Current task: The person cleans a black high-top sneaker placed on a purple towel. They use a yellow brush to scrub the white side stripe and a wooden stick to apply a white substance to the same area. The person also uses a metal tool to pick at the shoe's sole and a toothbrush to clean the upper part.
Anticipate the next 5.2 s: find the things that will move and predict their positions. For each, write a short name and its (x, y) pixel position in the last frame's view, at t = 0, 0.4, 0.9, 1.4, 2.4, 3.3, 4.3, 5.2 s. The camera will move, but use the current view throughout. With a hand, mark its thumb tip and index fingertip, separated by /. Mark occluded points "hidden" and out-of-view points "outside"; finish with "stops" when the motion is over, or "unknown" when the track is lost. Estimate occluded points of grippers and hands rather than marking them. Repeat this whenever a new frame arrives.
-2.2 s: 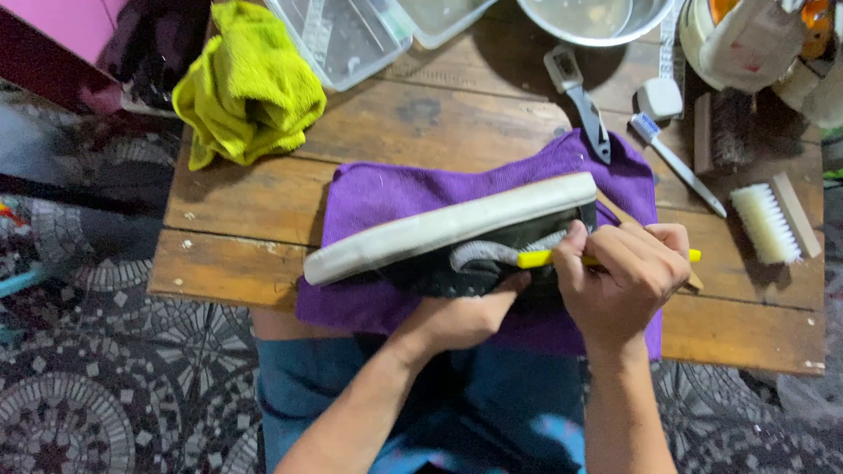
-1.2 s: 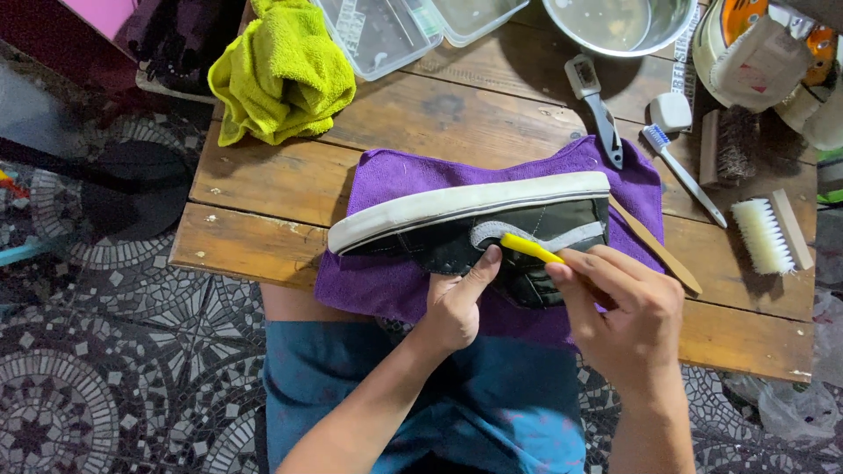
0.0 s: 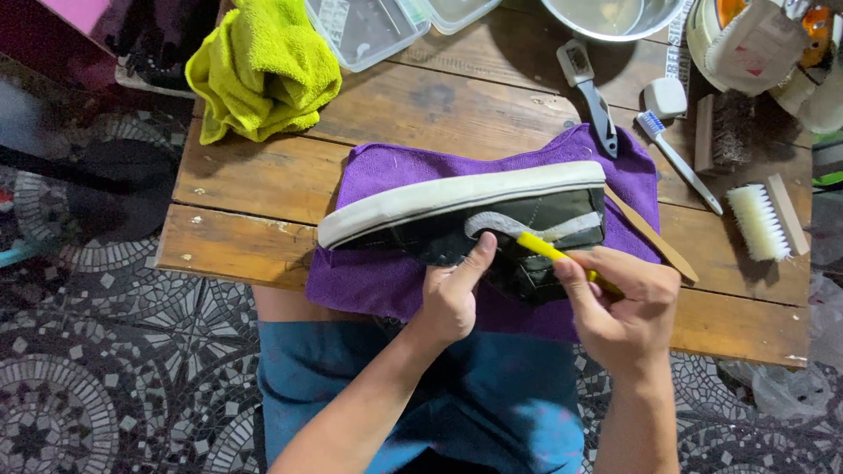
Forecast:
black high-top sneaker: (474, 222) (477, 227) (476, 227) (480, 227) (478, 222) (464, 218) (463, 221) (485, 188)
yellow brush: (574, 265) (581, 268) (577, 280) (563, 277) (570, 261) (565, 201) (561, 216) (622, 120)
left hand: (491, 239)/(488, 209) (501, 245)/(507, 224) (511, 237)/(505, 205) (527, 243)/(527, 218) (535, 249)/(544, 238) (478, 238)/(469, 198) (490, 243)/(496, 205) (507, 114)/(508, 119)
right hand: (562, 251)/(549, 263) (574, 262)/(574, 286) (559, 261)/(563, 291) (545, 260)/(562, 306) (554, 248)/(586, 302) (532, 158)/(555, 219) (517, 178)/(553, 244) (632, 134)/(615, 91)

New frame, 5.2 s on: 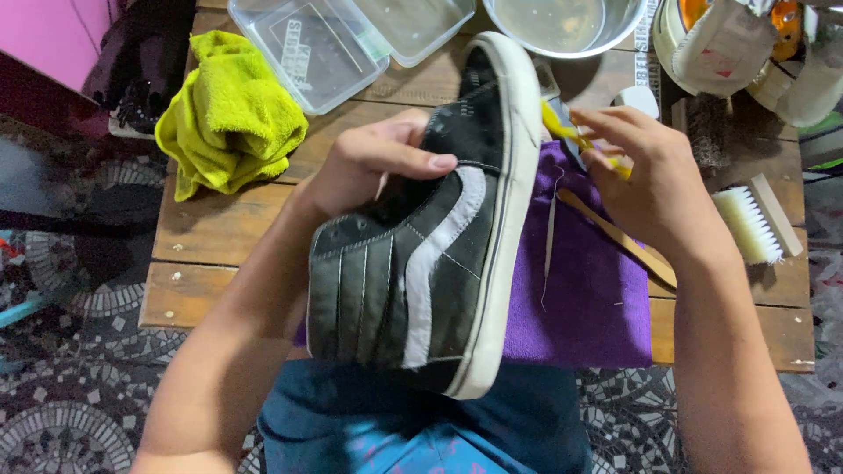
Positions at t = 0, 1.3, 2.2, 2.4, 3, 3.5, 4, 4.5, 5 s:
black high-top sneaker: (435, 234) (438, 216) (446, 222) (443, 220) (446, 218) (429, 177) (435, 167) stops
yellow brush: (582, 141) (531, 133) stops
wooden toothbrush: (616, 236) (333, 2) (348, 37) (350, 11) (390, 20) (558, 77) (514, 124) (508, 142) (501, 145)
left hand: (446, 162)/(452, 163) (438, 170)/(427, 156) (441, 171)/(427, 154) (440, 171)/(426, 157) (438, 173)/(421, 158) (443, 132)/(432, 166) (456, 109)/(405, 130) stops
right hand: (592, 155)/(569, 116) (403, 17)/(401, 14) (398, 53)/(403, 53) (413, 37)/(413, 29) (444, 46)/(442, 37) (597, 87)/(616, 91) (534, 146)/(574, 137) (524, 169)/(553, 157) (515, 174)/(547, 159)

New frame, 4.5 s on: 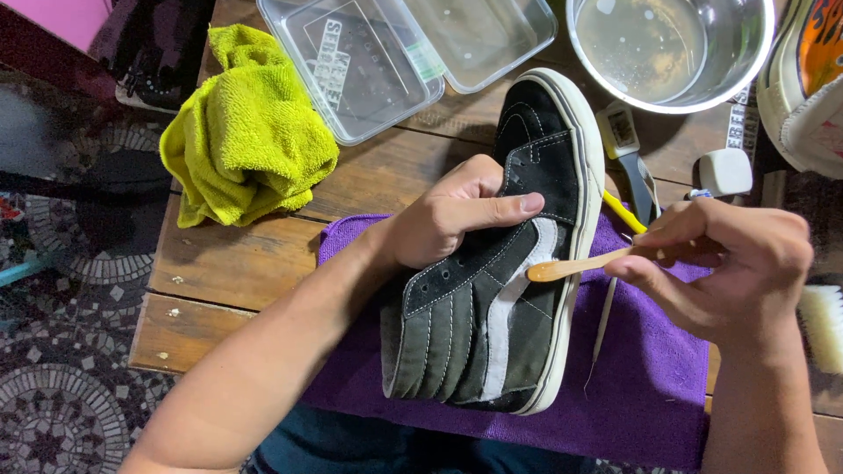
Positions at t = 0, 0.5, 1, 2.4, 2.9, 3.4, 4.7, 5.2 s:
wooden toothbrush: (610, 259) (600, 262) (591, 275) (579, 282) (572, 303) (579, 278) (595, 269) (596, 278)
left hand: (545, 206)/(472, 217) (542, 209)/(465, 213) (544, 209)/(464, 209) (540, 210)/(468, 200) (547, 227)/(467, 227) (500, 279)/(495, 245) (490, 276)/(517, 255) (482, 267)/(505, 224)
right hand: (606, 265)/(641, 250) (594, 270)/(634, 253) (576, 284)/(623, 267) (569, 281)/(620, 281) (568, 307)/(604, 298) (574, 271)/(625, 263) (577, 274)/(637, 265) (578, 290)/(641, 279)

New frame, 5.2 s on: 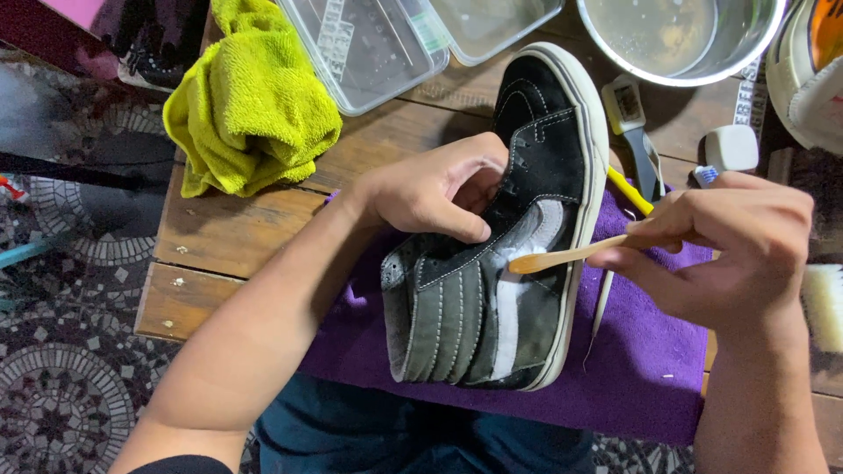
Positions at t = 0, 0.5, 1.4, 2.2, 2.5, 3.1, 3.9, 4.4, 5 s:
black high-top sneaker: (511, 241) (511, 241) (509, 238) (510, 243) (510, 241) (512, 240) (518, 221) stops
wooden toothbrush: (598, 246) (573, 268) (570, 278) (568, 306) (571, 300) (561, 344) (568, 319) (549, 335) (551, 329)
left hand: (485, 235)/(508, 192) (488, 241)/(494, 225) (487, 234)/(509, 221) (483, 240)/(521, 222) (484, 238)/(525, 211) (485, 236)/(514, 214) (514, 236)/(508, 175) (510, 252)/(512, 212) (513, 253)/(507, 221)
right hand: (580, 257)/(644, 247) (577, 250)/(590, 270) (564, 273)/(615, 269) (547, 317)/(589, 300) (556, 309)/(609, 285) (530, 352)/(629, 357) (545, 330)/(607, 316) (531, 347)/(579, 331) (521, 350)/(566, 328)

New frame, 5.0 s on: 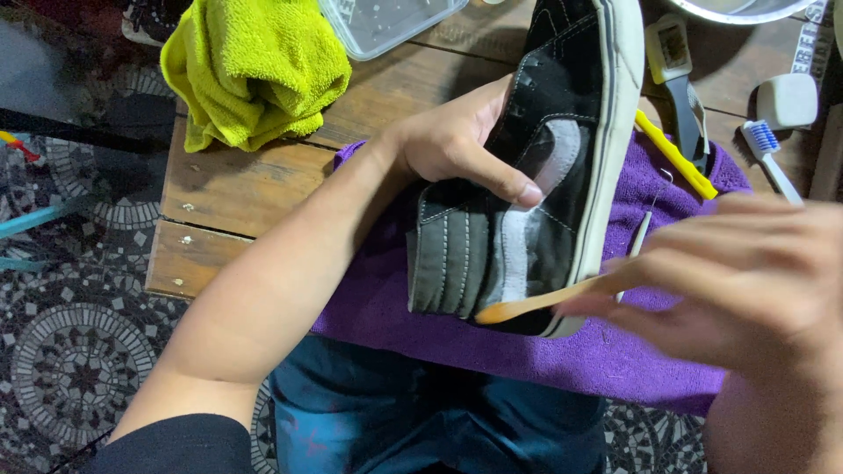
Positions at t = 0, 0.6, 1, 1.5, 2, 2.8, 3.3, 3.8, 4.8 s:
wooden toothbrush: (580, 290) (590, 227) (590, 280) (600, 255) (613, 195) (642, 156) (649, 143) (640, 149) (649, 149)
left hand: (541, 207)/(535, 172) (539, 201)/(560, 134) (543, 205)/(555, 147) (553, 172)/(551, 152) (501, 196)/(532, 154) (498, 201)/(538, 164) (499, 200)/(523, 160) (505, 202)/(517, 153) (503, 206)/(515, 159)
right hand: (545, 311)/(596, 289) (579, 227)/(647, 226) (555, 297)/(617, 279) (584, 255)/(632, 247) (598, 189)/(664, 193) (627, 159)/(702, 161) (638, 145)/(727, 159) (625, 144)/(708, 165) (652, 135)/(728, 180)

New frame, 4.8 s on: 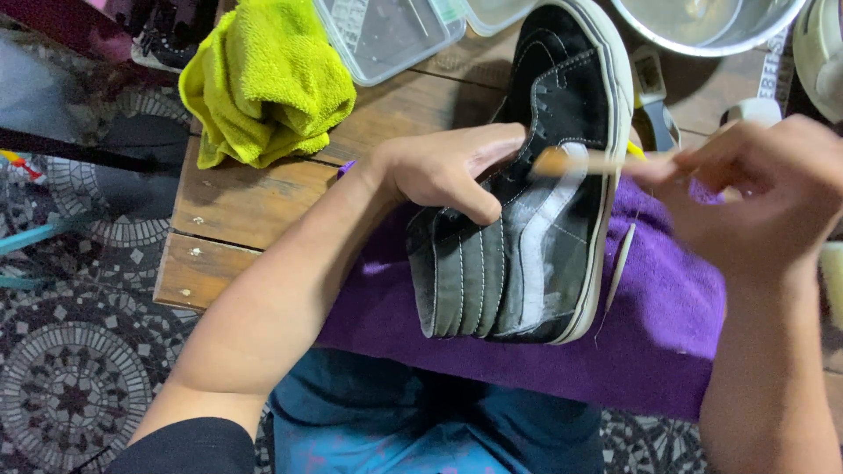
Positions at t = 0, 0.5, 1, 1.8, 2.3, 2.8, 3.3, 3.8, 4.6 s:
black high-top sneaker: (533, 195) (532, 192) (531, 195) (531, 193) (526, 191) (529, 195) (529, 200) (530, 198) (525, 211)
wooden toothbrush: (627, 163) (620, 179) (615, 188) (629, 174) (587, 247) (672, 177) (640, 238) stops
metal pick with white handle: (620, 266) (620, 266) (620, 266) (620, 266) (620, 266) (620, 266) (620, 266) (627, 279) (750, 425)
left hand: (496, 215)/(506, 172) (496, 217)/(578, 165) (491, 217)/(566, 179) (490, 213)/(562, 163) (486, 213)/(536, 185) (496, 217)/(540, 174) (495, 210)/(531, 166) (505, 207)/(533, 157) (494, 220)/(533, 187)
right hand: (629, 150)/(698, 190) (620, 164)/(671, 188) (610, 180)/(660, 192) (618, 157)/(680, 179) (566, 258)/(627, 242) (707, 214)/(700, 185) (608, 285)/(624, 304) (626, 297)/(627, 304) outside/(758, 454)

